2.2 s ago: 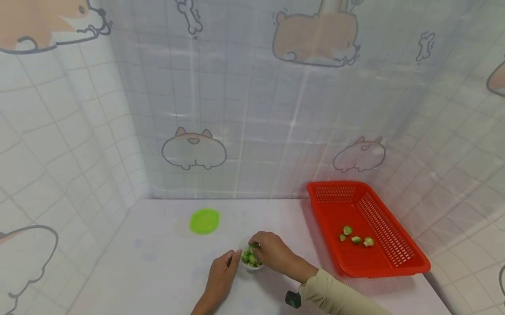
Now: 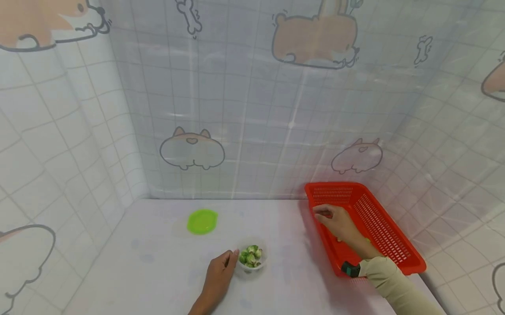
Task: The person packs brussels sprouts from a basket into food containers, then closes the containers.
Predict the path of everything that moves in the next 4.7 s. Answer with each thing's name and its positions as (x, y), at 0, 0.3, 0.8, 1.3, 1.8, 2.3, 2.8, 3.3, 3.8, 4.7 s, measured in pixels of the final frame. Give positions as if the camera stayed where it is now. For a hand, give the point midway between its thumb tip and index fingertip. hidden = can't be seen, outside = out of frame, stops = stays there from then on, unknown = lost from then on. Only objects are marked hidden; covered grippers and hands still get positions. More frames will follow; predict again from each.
brussels sprout: (344, 231) (344, 231) (344, 231) (344, 231) (343, 230) (343, 230) (342, 229) (341, 226) (339, 219) (335, 218)
right hand: (308, 215) (320, 212) (333, 217) (339, 227) (337, 231) (337, 231) (337, 230) (336, 227) (334, 221) (330, 219)

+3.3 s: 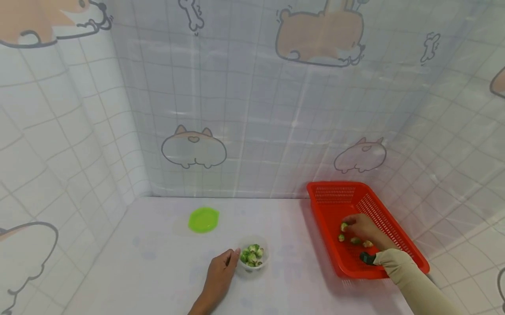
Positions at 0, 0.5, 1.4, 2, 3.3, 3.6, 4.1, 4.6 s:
brussels sprout: (344, 227) (342, 219) (338, 219) (335, 217) (314, 220) (306, 223) (295, 228) (281, 232)
right hand: (339, 228) (337, 221) (333, 219) (329, 217) (308, 221) (301, 224) (289, 229) (274, 233)

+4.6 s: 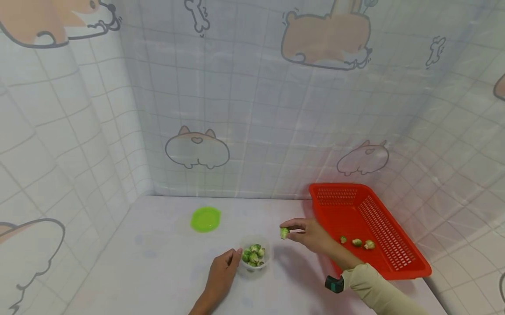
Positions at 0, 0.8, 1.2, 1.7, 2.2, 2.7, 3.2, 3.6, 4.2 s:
brussels sprout: (284, 233) (266, 244) (254, 248) (245, 252) stops
right hand: (277, 234) (258, 247) (246, 249) (236, 253) (235, 254) (236, 254) (242, 251) (257, 244) (286, 238)

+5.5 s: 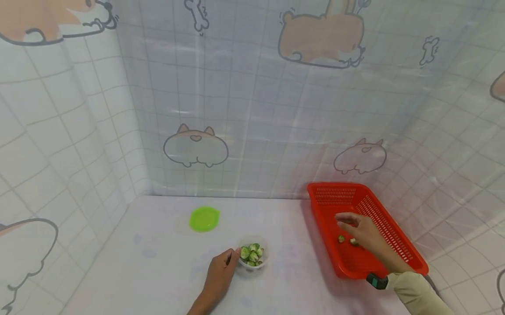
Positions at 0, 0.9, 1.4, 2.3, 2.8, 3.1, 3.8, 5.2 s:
small brussels sprout: (341, 239) (341, 239) (341, 239) (340, 238) (340, 239) (339, 238) (339, 231) (334, 219)
right hand: (331, 222) (335, 232) (334, 237) (334, 241) (334, 242) (334, 240) (333, 233) (328, 221)

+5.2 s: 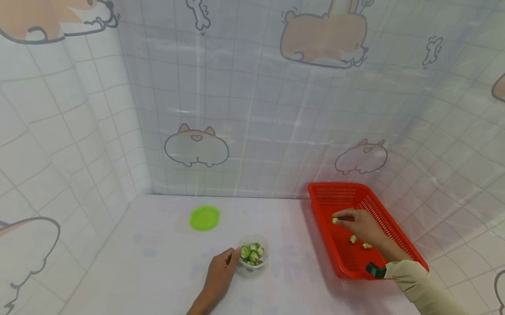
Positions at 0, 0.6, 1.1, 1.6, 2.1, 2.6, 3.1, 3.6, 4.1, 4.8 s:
small brussels sprout: (335, 220) (313, 228) (297, 234) (276, 241) (259, 252) (254, 258) (252, 259) (252, 258) (253, 258) hidden
right hand: (329, 222) (306, 231) (290, 237) (268, 243) (252, 255) (247, 260) (247, 263) (247, 262) (246, 260) (274, 249)

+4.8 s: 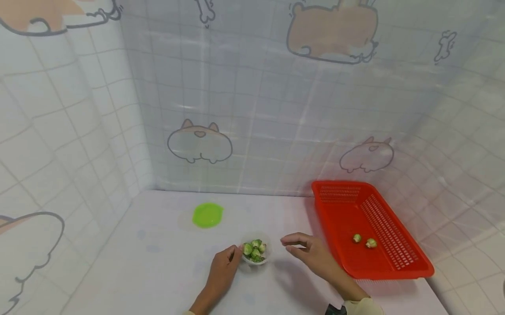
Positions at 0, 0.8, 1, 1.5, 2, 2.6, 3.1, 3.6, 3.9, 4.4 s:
right hand: (277, 247) (340, 227) (346, 225) (353, 227) (353, 229) (352, 239) (350, 241) (348, 240) (348, 239) (346, 235)

